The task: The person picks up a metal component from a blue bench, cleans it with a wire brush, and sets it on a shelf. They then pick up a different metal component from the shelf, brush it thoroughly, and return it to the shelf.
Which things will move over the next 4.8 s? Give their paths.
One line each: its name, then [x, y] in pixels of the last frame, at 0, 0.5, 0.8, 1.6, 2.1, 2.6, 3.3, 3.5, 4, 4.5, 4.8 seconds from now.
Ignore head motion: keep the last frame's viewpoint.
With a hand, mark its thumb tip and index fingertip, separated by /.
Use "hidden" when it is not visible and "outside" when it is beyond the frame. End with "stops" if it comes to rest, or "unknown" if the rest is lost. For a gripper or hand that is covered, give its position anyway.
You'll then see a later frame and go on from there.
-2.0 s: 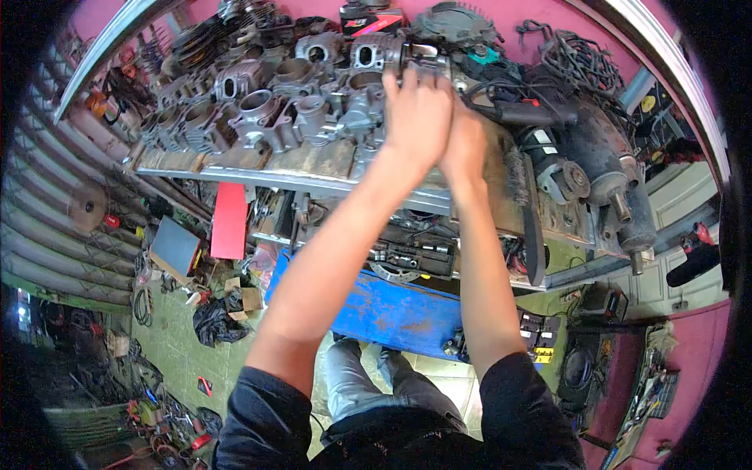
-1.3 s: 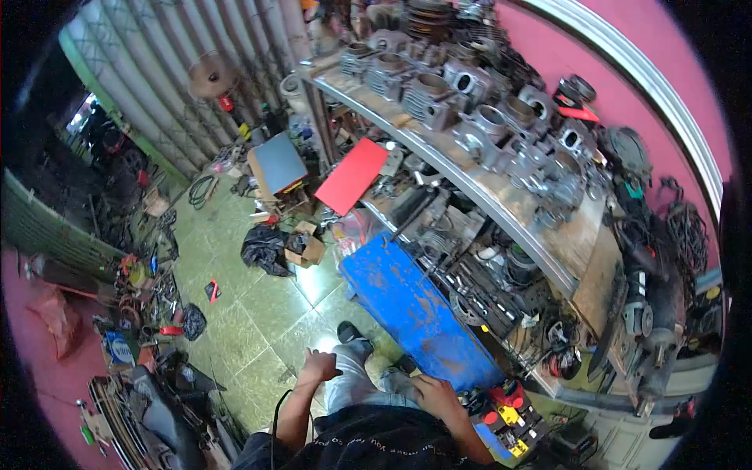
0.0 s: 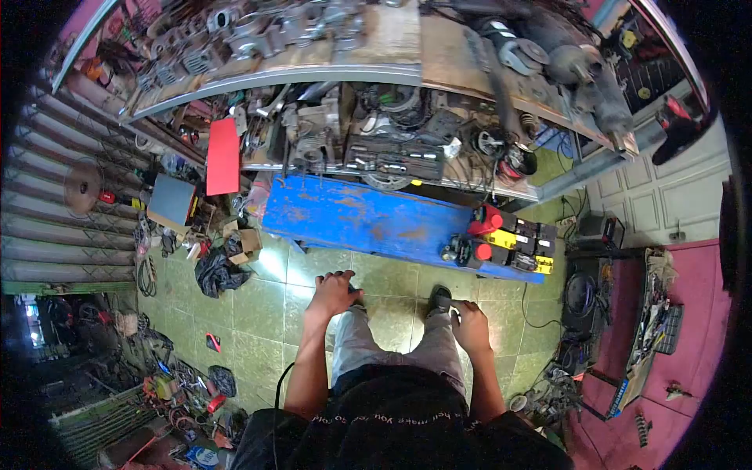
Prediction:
small silver metal intake pipe: [449, 251] [449, 251] [449, 251] [449, 251] [449, 251] [446, 256] [452, 254] [446, 247] [458, 173] [456, 77] [460, 62]
left hand: [361, 293]/[350, 276] [475, 293]/[464, 271] [475, 295]/[464, 278] [471, 275]/[468, 258] [446, 264]/[444, 249] [439, 260]/[441, 247] [448, 270]/[446, 242] [442, 264]/[438, 234] [459, 196]/[446, 152] [465, 97]/[447, 61] [468, 77]/[447, 48]
right hand: [453, 316]/[452, 305] [545, 282]/[544, 270] [540, 285]/[540, 275] [493, 273]/[495, 263] [464, 271]/[462, 261] [451, 270]/[454, 256] [458, 264]/[459, 248] [452, 258]/[454, 239] [476, 190]/[484, 165] [498, 113]/[519, 88] [494, 112]/[511, 88]

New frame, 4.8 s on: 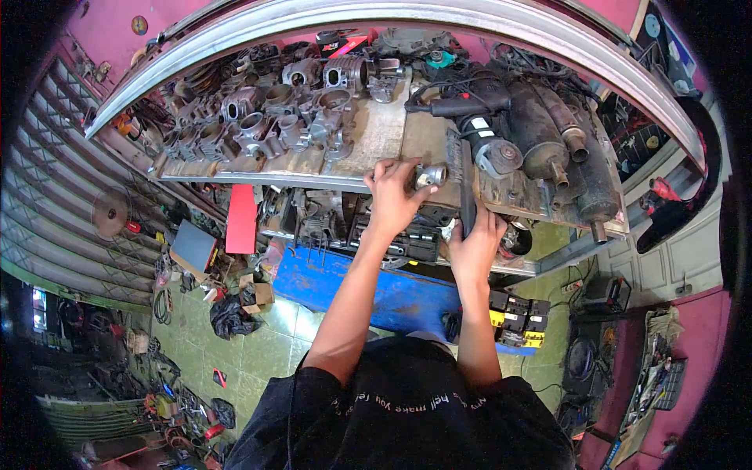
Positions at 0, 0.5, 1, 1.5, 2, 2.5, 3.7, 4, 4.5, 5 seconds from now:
long dark wire brush: [464, 182] [474, 189] [463, 197] [455, 188] [448, 180] [433, 170] [455, 182] [461, 183] [462, 190] [484, 226]
right hand: [460, 224]/[478, 199] [475, 240]/[487, 209] [469, 261]/[475, 217] [457, 247]/[460, 211] [454, 238]/[452, 200] [443, 228]/[435, 194] [460, 244]/[461, 202] [470, 242]/[470, 203] [470, 248]/[470, 213] [487, 281]/[495, 251]

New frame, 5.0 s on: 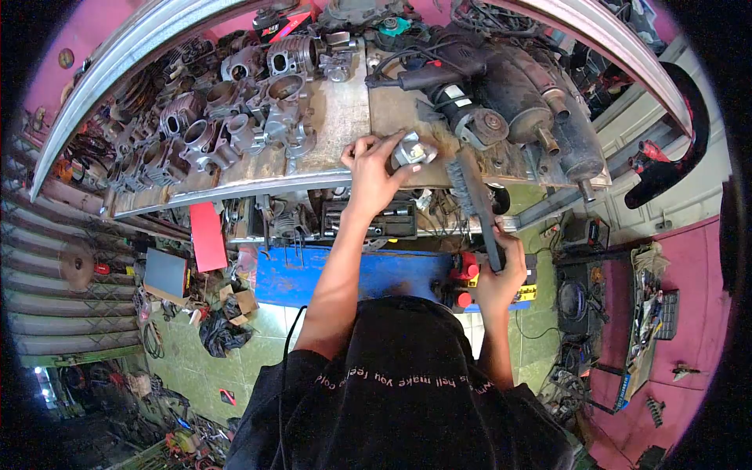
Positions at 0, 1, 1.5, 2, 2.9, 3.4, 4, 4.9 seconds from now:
long dark wire brush: [476, 202] [446, 149] [447, 148] [448, 145] [451, 186] [440, 191] [458, 197] [460, 179]
left hand: [417, 172]/[403, 136] [422, 172]/[408, 135] [422, 170]/[407, 137] [422, 174]/[412, 137] [418, 175]/[406, 140] [414, 173]/[402, 138] [418, 171]/[405, 136] [425, 174]/[422, 137]
right hand: [489, 259]/[495, 229] [457, 212]/[464, 177] [462, 209]/[464, 171] [468, 211]/[468, 176] [460, 258]/[458, 219] [441, 260]/[443, 224] [462, 263]/[468, 227] [464, 240]/[472, 203]

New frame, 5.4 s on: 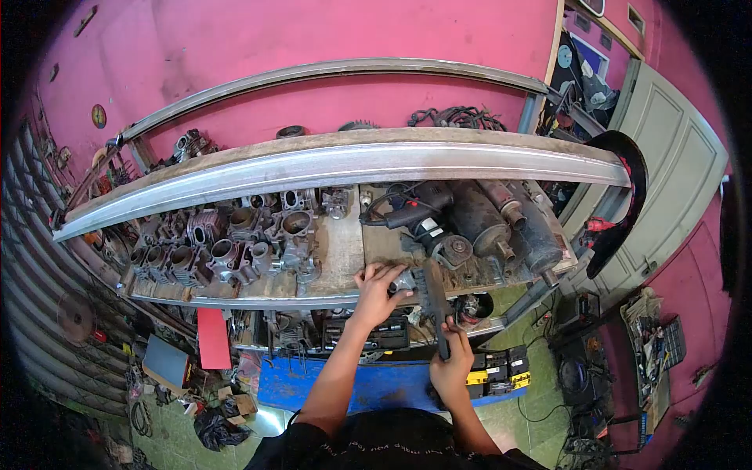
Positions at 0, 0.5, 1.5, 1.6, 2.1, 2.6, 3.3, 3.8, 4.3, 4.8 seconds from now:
long dark wire brush: [436, 305] [436, 307] [438, 305] [438, 305] [441, 308] [436, 297] [434, 281] [446, 307] [430, 299] [429, 305]
right hand: [442, 352]/[443, 325] [440, 354]/[442, 326] [443, 347]/[444, 324] [443, 348]/[444, 324] [448, 352]/[450, 324] [448, 342]/[448, 310] [452, 323]/[446, 294] [461, 351]/[460, 322] [447, 345]/[440, 314] [441, 351]/[437, 321]

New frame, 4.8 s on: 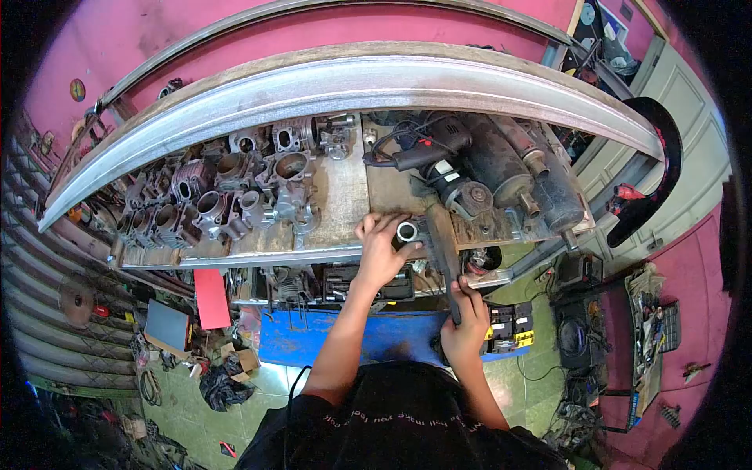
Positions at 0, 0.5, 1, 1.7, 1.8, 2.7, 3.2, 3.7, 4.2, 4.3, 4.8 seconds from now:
small silver metal intake pipe: [408, 233] [408, 235] [409, 234] [407, 235] [408, 236] [410, 233] [420, 229] [414, 224] [400, 222] [396, 224] [369, 226]
long dark wire brush: [444, 261] [442, 245] [435, 227] [444, 268] [444, 258] [461, 269] [457, 256] [445, 257] [449, 237] [448, 232] [441, 225]
left hand: [417, 247]/[408, 217] [417, 249]/[409, 217] [417, 250]/[411, 217] [417, 249]/[408, 218] [417, 250]/[410, 218] [416, 246]/[408, 214] [422, 244]/[414, 209] [418, 242]/[408, 210] [413, 233]/[386, 209] [409, 237]/[381, 213] [380, 237]/[354, 209]
right hand: [456, 313]/[453, 281] [452, 298]/[449, 265] [450, 279]/[447, 243] [454, 318]/[454, 286] [454, 310]/[454, 276] [478, 322]/[479, 297] [474, 312]/[474, 284] [463, 305]/[461, 280] [466, 287]/[470, 257] [466, 282]/[470, 249] [421, 264]/[422, 237]

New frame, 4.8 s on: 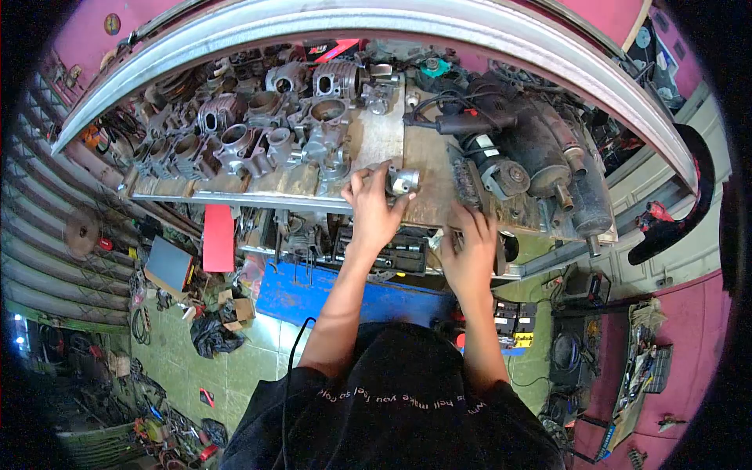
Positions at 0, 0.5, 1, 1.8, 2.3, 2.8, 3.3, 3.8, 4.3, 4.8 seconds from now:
small silver metal intake pipe: [403, 181] [394, 179] [391, 164] [381, 130] [374, 120] [371, 122] hidden hidden hidden hidden
long dark wire brush: [474, 197] [479, 213] [479, 213] [479, 213] [479, 213] [479, 213] [479, 213] hidden hidden hidden
left hand: [409, 197]/[388, 163] [396, 192]/[384, 162] [384, 177]/[384, 159] [375, 143]/[372, 139] [373, 135]/[363, 128] [389, 200]/[380, 162] [354, 380]/[346, 366] [387, 367]/[383, 354] [425, 333]/[432, 319] [418, 337]/[421, 324]
right hand: [449, 232]/[455, 203] [405, 185]/[403, 164] [401, 173]/[397, 151] [393, 138]/[386, 127] [384, 123]/[382, 117] [397, 158]/[397, 139] [414, 378]/[412, 363] [424, 376]/[429, 367] [428, 343]/[438, 334] [425, 342]/[428, 331]

